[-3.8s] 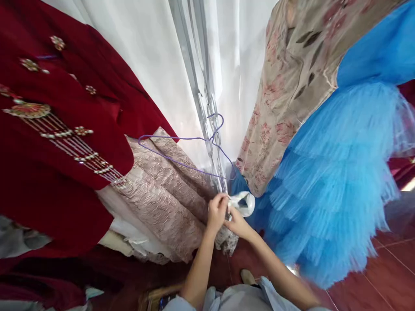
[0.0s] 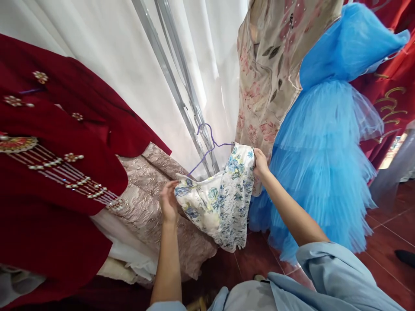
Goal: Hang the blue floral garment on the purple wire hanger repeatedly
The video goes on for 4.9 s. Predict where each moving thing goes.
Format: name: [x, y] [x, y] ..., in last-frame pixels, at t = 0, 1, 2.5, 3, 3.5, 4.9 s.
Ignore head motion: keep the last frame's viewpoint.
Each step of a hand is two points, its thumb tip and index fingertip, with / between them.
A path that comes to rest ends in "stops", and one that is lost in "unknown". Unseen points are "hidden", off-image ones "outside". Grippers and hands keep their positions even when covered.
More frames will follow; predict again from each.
blue floral garment: [222, 200] [224, 196] [196, 207] [218, 198] [215, 195] [221, 197]
purple wire hanger: [213, 154] [213, 154] hidden [202, 157] stops
left hand: [169, 185]/[179, 182] [189, 171]/[191, 169] unknown
right hand: [253, 148]/[252, 150] [256, 150]/[254, 153] [285, 267]/[278, 270] [249, 225]/[245, 220] [229, 227]/[234, 235] [204, 158]/[207, 166]

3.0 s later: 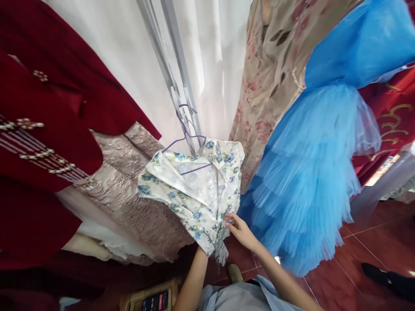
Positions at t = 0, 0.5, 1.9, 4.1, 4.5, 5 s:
blue floral garment: [200, 192] [199, 188] [197, 193] [212, 180] [224, 193] [236, 225]
right hand: [225, 223]/[223, 218] [206, 222]/[210, 230] [183, 149]/[187, 158] [205, 229]/[197, 213] [219, 229]/[227, 232] [249, 174]/[246, 176]

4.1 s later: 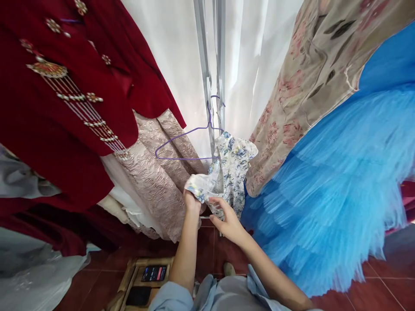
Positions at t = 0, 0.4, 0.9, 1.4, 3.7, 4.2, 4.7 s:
blue floral garment: [227, 175] [238, 189] [245, 223] [218, 198] hidden hidden [211, 177]
purple wire hanger: [200, 141] [200, 141] [200, 141] [200, 141] hidden hidden [219, 138]
left hand: [189, 178]/[196, 179] [228, 205]/[238, 204] [223, 217]/[223, 216] [176, 200]/[176, 208] unknown
right hand: [213, 218]/[209, 202] [227, 222]/[234, 227] [267, 175]/[264, 177] [235, 144]/[235, 147] [245, 233]/[243, 237] [234, 241]/[230, 243] [211, 209]/[210, 212]

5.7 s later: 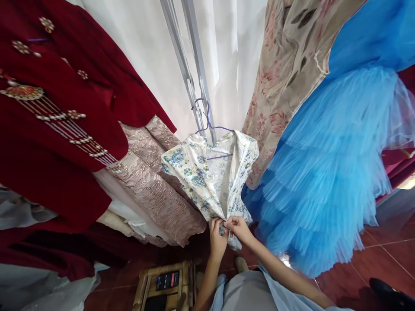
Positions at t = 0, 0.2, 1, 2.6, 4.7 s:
blue floral garment: [214, 177] [213, 177] [204, 176] [228, 189] [204, 178]
purple wire hanger: [210, 138] [210, 138] [210, 138] [210, 138] [202, 132]
left hand: [224, 228]/[225, 224] [224, 225]/[227, 224] [209, 198]/[212, 199] [190, 186]/[195, 186] [183, 138]/[181, 125]
right hand: [222, 224]/[227, 229] [222, 219]/[228, 226] [209, 141]/[210, 146] [198, 199]/[196, 182] [209, 159]/[206, 159]

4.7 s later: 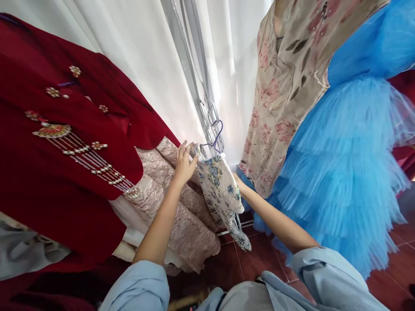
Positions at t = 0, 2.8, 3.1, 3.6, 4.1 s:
blue floral garment: [220, 192] [225, 197] [224, 186] [226, 185] [225, 190]
purple wire hanger: [213, 147] [217, 154] stops
right hand: [224, 172]/[220, 172] [247, 224]/[252, 235] [248, 230]/[254, 241] [243, 234]/[246, 237] [234, 223]/[236, 232]

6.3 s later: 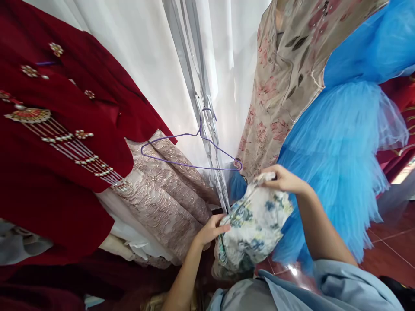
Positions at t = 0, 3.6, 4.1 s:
blue floral garment: [253, 226] [213, 182] [218, 186]
left hand: [230, 229]/[232, 223] [223, 233]/[223, 224] [227, 232]/[225, 227]
right hand: [258, 186]/[260, 187] [223, 222]/[225, 223] [230, 220]/[233, 225]

